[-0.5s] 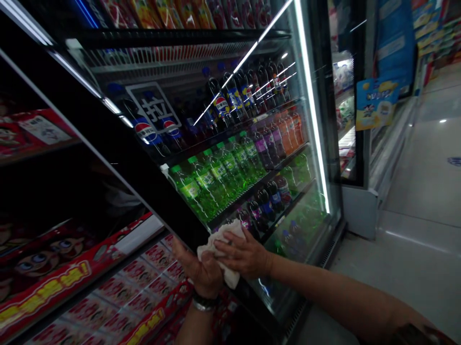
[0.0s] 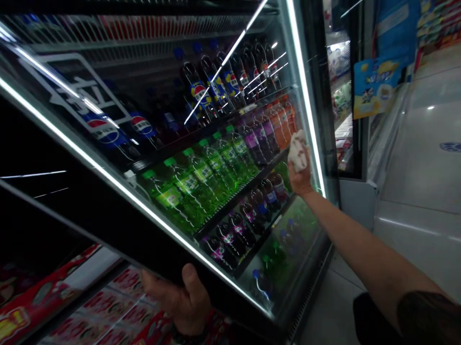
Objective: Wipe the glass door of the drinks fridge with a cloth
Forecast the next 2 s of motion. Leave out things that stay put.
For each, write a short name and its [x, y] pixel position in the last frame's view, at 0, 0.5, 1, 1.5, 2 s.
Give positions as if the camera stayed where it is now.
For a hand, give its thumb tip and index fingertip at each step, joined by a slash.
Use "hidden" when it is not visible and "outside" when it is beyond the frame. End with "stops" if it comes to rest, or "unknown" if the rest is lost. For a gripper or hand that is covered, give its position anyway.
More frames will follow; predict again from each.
white polka-dot cloth: [297, 151] [270, 211] [233, 290] [320, 156] [305, 187]
left hand: [194, 264]/[145, 257] [196, 261]/[144, 258] [196, 261]/[145, 261] [207, 269]/[160, 267] [206, 270]/[155, 270]

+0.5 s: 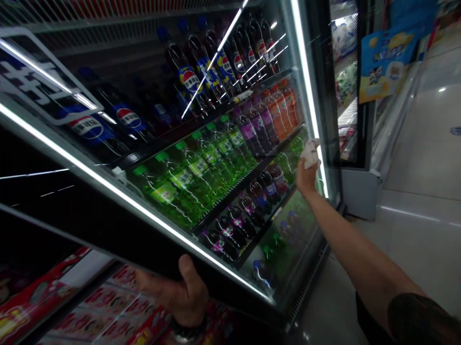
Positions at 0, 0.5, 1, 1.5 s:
white polka-dot cloth: [267, 205] [232, 282] [321, 145] [305, 179]
left hand: [192, 257]/[138, 256] [192, 257]/[139, 259] [204, 264]/[156, 264] [203, 265]/[151, 267]

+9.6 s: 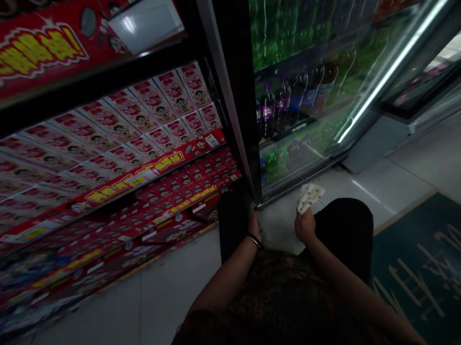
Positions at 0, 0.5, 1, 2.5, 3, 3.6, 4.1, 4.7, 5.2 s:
white polka-dot cloth: [310, 197] [282, 215] [278, 221] stops
right hand: [295, 215]/[293, 209] [285, 218]/[283, 220] [286, 222]/[282, 216] [285, 211]/[280, 215] [289, 220]/[285, 216] [296, 215]/[295, 213] [299, 209]/[297, 209] [285, 213]/[284, 213] [293, 207]/[293, 211]

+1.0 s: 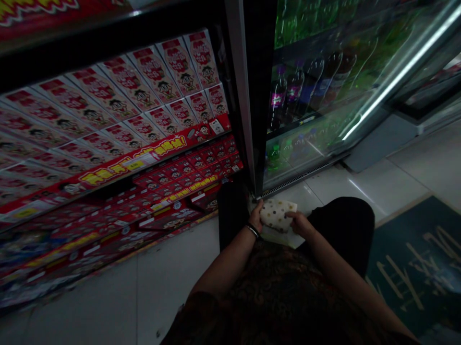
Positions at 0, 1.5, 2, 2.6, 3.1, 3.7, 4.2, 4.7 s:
left hand: [263, 199]/[271, 206] [279, 211]/[277, 213] [267, 202]/[269, 204] [257, 198]/[262, 200] [263, 200]/[262, 201] [276, 210]/[273, 203] [273, 209]/[271, 205] [272, 208]/[270, 202]
right hand: [285, 215]/[281, 209] [285, 205]/[279, 208] [288, 213]/[284, 209] [295, 209]/[294, 207] [299, 204]/[296, 203] [285, 206]/[284, 207] [293, 201]/[293, 205] [285, 208]/[283, 205]

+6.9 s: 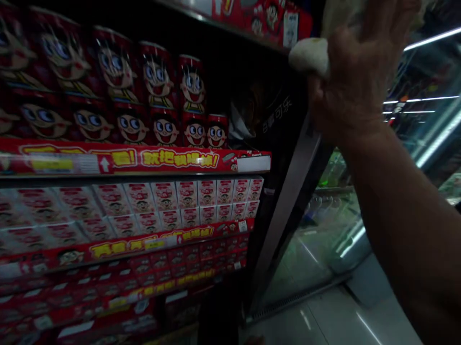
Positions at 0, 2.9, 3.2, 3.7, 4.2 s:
white polka-dot cloth: [339, 34] [271, 269] [266, 305] [262, 323] [279, 286]
left hand: [266, 320]/[265, 330] outside outside outside [258, 313]/[257, 304]
right hand: [308, 67]/[334, 45] [277, 288]/[262, 278] [275, 323]/[259, 317] [275, 339]/[271, 341] [287, 296]/[269, 288]

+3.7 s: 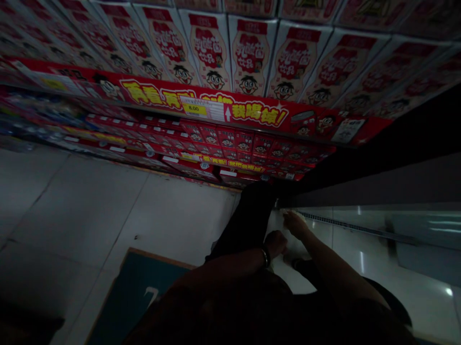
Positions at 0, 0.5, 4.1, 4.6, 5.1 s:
white polka-dot cloth: [283, 212] [328, 214] hidden hidden hidden
left hand: [289, 237]/[287, 244] [290, 218]/[290, 209] unknown
right hand: [289, 224]/[285, 223] [331, 225]/[315, 210] unknown

